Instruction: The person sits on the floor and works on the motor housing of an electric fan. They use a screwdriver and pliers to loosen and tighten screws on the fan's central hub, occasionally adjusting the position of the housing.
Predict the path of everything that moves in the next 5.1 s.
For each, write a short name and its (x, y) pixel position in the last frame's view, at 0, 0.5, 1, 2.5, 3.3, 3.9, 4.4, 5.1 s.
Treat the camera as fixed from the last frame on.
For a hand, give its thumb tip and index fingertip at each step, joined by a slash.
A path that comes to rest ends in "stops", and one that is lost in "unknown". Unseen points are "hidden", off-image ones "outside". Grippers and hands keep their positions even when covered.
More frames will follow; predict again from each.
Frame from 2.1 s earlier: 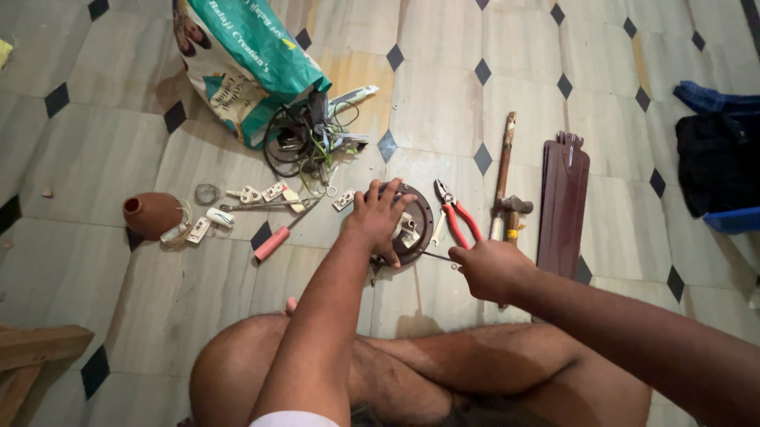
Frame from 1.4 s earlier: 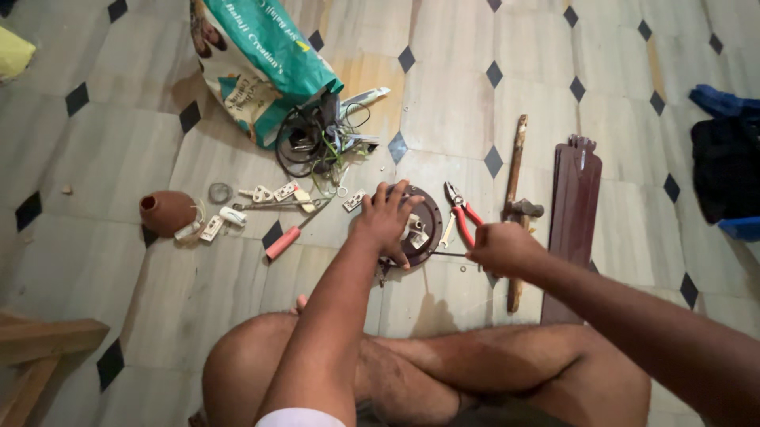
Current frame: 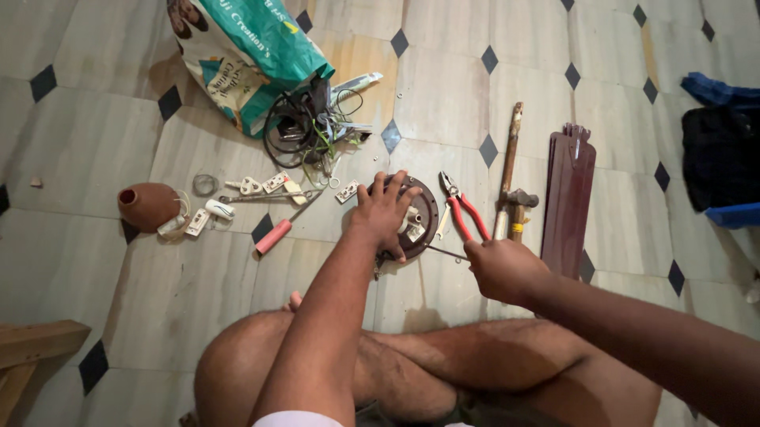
long red-handled screwdriver: (467, 257) (465, 258) (464, 258) (463, 253) (432, 249) (467, 232) (448, 230) (474, 213)
left hand: (398, 262)/(416, 188) (398, 262)/(416, 188) (399, 263)/(418, 188) (399, 266)/(412, 189) (393, 267)/(408, 193) (401, 261)/(399, 186) (393, 260)/(405, 186) (413, 220)/(378, 177)
right hand: (473, 266)/(479, 259) (486, 270)/(474, 260) (491, 274)/(476, 264) (466, 264)/(475, 254) (453, 274)/(453, 273) (499, 192)/(490, 224) (443, 235)/(461, 237) (526, 201)/(494, 210)

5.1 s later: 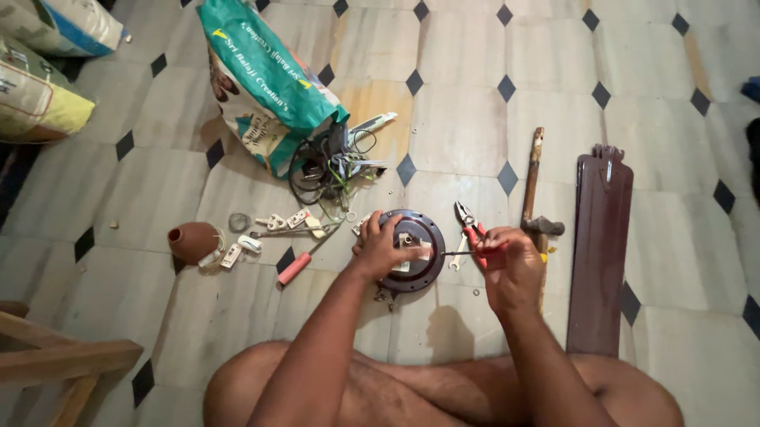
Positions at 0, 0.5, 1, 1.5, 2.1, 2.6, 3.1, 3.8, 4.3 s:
long red-handled screwdriver: (475, 251) (461, 266) (443, 279) (474, 269) (469, 268) (460, 266) (460, 265) (465, 262) (456, 267)
left hand: (427, 257)/(396, 215) (416, 268)/(413, 223) (395, 283)/(402, 212) (407, 280)/(410, 230) (418, 265)/(394, 216) (420, 274)/(392, 216) stops
right hand: (526, 239)/(498, 248) (488, 235)/(483, 249) (469, 266)/(467, 281) (520, 258)/(512, 265) (523, 236)/(504, 254) (503, 239)/(498, 263) (496, 246)/(494, 268) (490, 245)/(492, 267) (478, 251)/(482, 272)

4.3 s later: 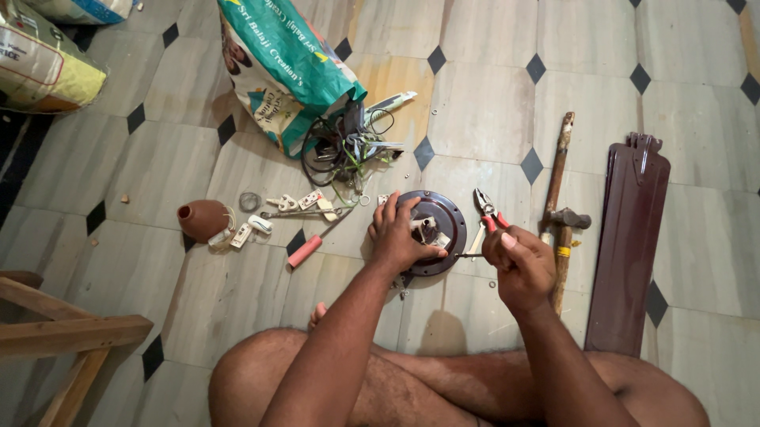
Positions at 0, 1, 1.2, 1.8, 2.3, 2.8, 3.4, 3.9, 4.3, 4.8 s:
long red-handled screwdriver: (484, 255) (496, 260) (494, 262) (497, 248) (509, 252) (493, 254) stops
right hand: (510, 239)/(513, 261) (506, 255)/(503, 258) (489, 259)/(499, 254) (513, 233)/(511, 238) (541, 235)/(535, 245) (512, 249)/(507, 255) (508, 248)/(500, 255) stops

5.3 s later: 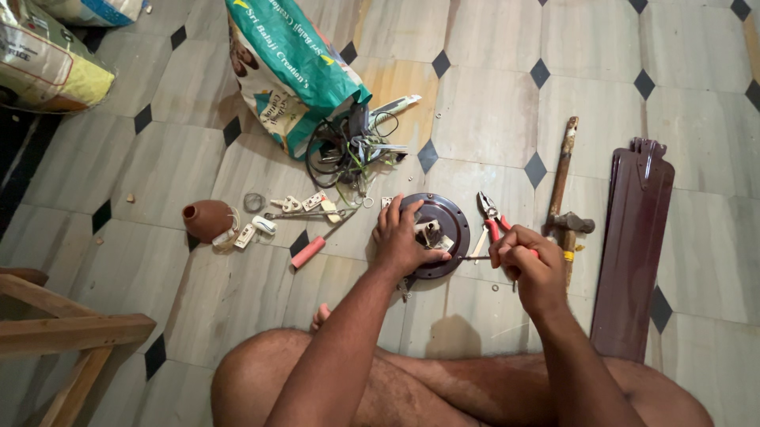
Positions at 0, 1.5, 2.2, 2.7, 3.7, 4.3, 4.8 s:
long red-handled screwdriver: (494, 257) (480, 265) (491, 266) (506, 267) (467, 256) (472, 256) (476, 256)
small clear-handled screwdriver: hidden hidden hidden hidden hidden (396, 148) (375, 161)
left hand: (446, 262)/(417, 200) (444, 262)/(419, 200) (443, 265)/(426, 201) (433, 241)/(419, 201) (388, 266)/(391, 246) (348, 197)/(325, 156) (349, 199)/(341, 197)
right hand: (510, 252)/(504, 261) (505, 246)/(490, 268) (523, 250)/(523, 272) (510, 235)/(513, 217) (492, 236)/(507, 235) (400, 178)/(396, 175) (372, 185)/(377, 176)

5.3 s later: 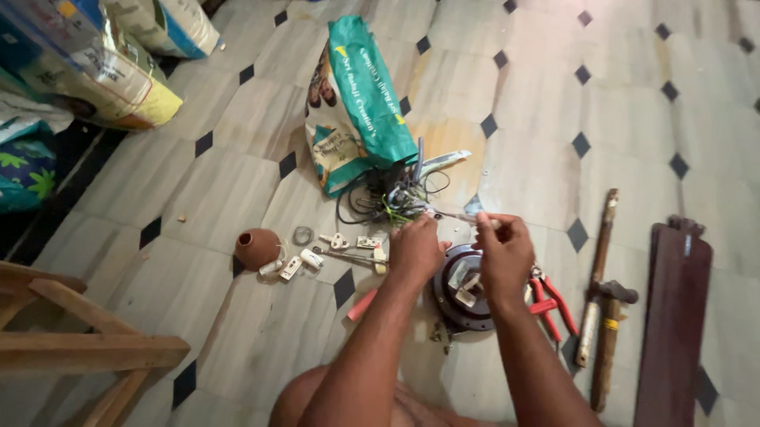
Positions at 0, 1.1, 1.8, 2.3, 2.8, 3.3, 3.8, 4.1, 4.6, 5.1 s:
small clear-handled screwdriver: (465, 217) (541, 309) (545, 311) (542, 313) (538, 312) (525, 310) (522, 313) (524, 315) (531, 314) (525, 311)
left hand: (449, 245)/(433, 225) (476, 316)/(481, 262) (473, 324)/(481, 268) (473, 324)/(480, 268) (475, 324)/(481, 265) (476, 326)/(489, 272) stops
right hand: (481, 216)/(485, 218) (534, 311)/(539, 302) (536, 309)/(544, 304) (537, 313)/(547, 312) (526, 313)/(547, 318) (520, 312)/(523, 317) (527, 322)/(528, 316) (529, 325)/(526, 315) (547, 324)/(538, 317) (527, 311)/(532, 318)

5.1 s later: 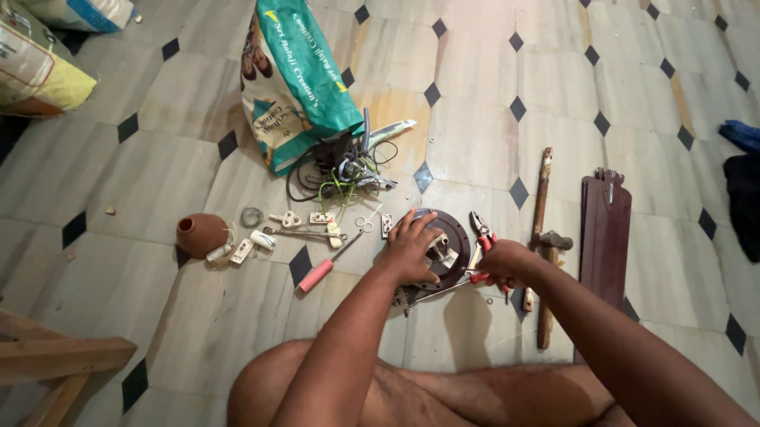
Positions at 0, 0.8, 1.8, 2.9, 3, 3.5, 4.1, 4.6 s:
left hand: (434, 285)/(441, 234) (433, 284)/(443, 236) (438, 287)/(448, 236) (431, 286)/(450, 236) (435, 287)/(445, 228) (440, 297)/(444, 222) (436, 296)/(443, 225) (450, 296)/(436, 216)
right hand: (480, 268)/(484, 274) (494, 278)/(493, 279) (483, 274)/(472, 272) (479, 280)/(484, 275) (485, 283)/(487, 282) (480, 284)/(487, 279) (478, 290)/(483, 286) (475, 279)/(479, 282)

